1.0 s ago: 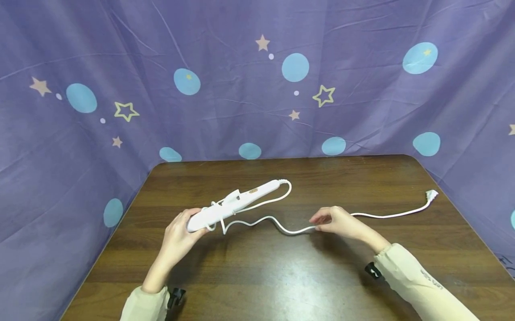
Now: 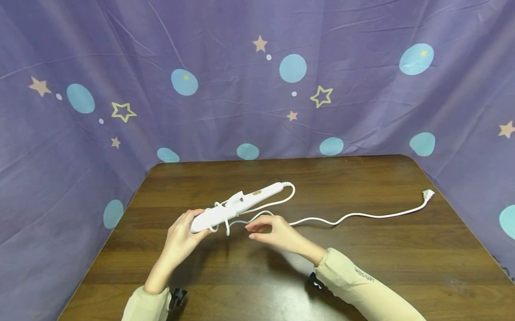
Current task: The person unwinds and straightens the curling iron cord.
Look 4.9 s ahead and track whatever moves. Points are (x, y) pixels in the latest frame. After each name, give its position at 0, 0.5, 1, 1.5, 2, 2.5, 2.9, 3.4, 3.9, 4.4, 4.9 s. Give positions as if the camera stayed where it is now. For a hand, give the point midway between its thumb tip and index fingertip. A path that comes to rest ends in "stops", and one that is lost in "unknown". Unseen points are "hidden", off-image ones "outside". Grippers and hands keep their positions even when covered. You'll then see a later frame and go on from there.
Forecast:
white curling iron with cord: (236, 207) (237, 208) (239, 208) (238, 209) (237, 214) (234, 218) (232, 217) (228, 215) (224, 206) (220, 201) (225, 211)
left hand: (202, 223) (203, 223) (205, 222) (203, 223) (202, 226) (200, 229) (196, 228) (192, 228) (188, 223) (186, 220) (190, 225)
right hand: (242, 233) (229, 232) (224, 233) (232, 225) (244, 212) (257, 199) (268, 192) (278, 188) (283, 196) (284, 210) (288, 192)

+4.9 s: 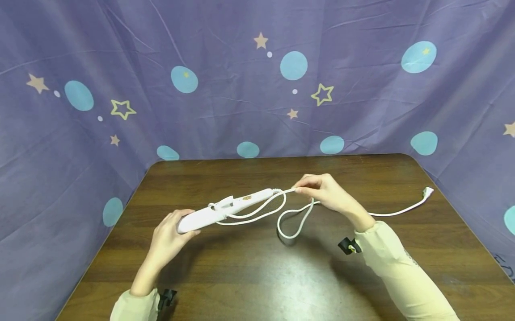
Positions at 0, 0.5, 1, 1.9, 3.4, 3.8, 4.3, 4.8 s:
white curling iron with cord: (225, 210) (230, 219) (224, 211) (185, 194) (184, 192) (187, 196) (189, 203) hidden
left hand: (190, 224) (192, 229) (188, 225) (158, 217) (160, 214) (161, 217) (163, 224) unknown
right hand: (289, 190) (295, 171) (299, 176) (311, 185) (310, 250) (314, 253) (320, 256) unknown

